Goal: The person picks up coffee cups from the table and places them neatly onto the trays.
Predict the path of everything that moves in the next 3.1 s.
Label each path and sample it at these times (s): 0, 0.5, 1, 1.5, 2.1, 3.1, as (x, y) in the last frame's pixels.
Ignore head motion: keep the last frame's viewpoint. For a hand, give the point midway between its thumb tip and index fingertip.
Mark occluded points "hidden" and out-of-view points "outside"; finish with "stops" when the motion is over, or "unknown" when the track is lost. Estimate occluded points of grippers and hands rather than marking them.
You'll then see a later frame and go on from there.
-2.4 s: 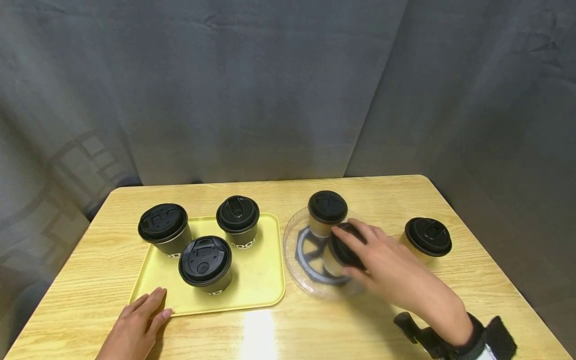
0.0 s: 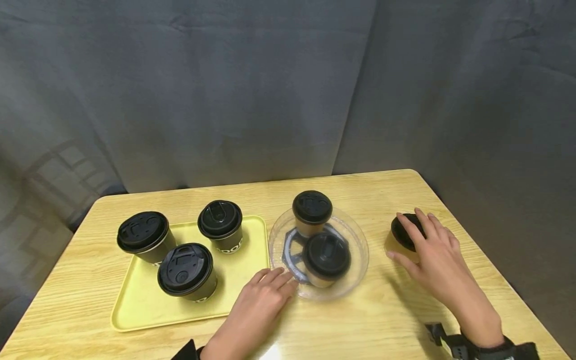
brown paper coffee cup with black lid: (325, 260) (325, 260) (318, 260) (308, 255) (299, 248) (294, 238)
brown paper coffee cup with black lid: (311, 213) (311, 213) (319, 211) (328, 213) (337, 219) (346, 229)
left hand: (296, 293) (290, 292) (279, 279) (278, 260) (278, 242) (283, 220)

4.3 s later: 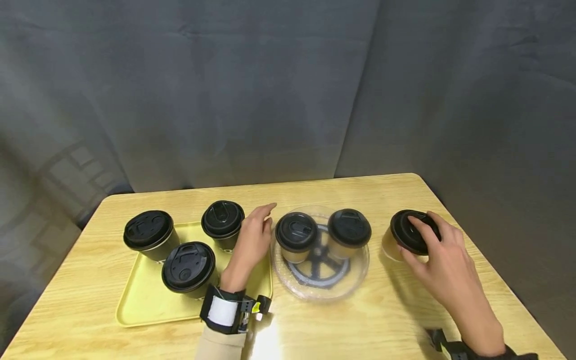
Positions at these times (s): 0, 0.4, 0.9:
brown paper coffee cup with black lid: (410, 236) (404, 240) (367, 254)
right hand: (412, 237) (404, 243) (367, 259)

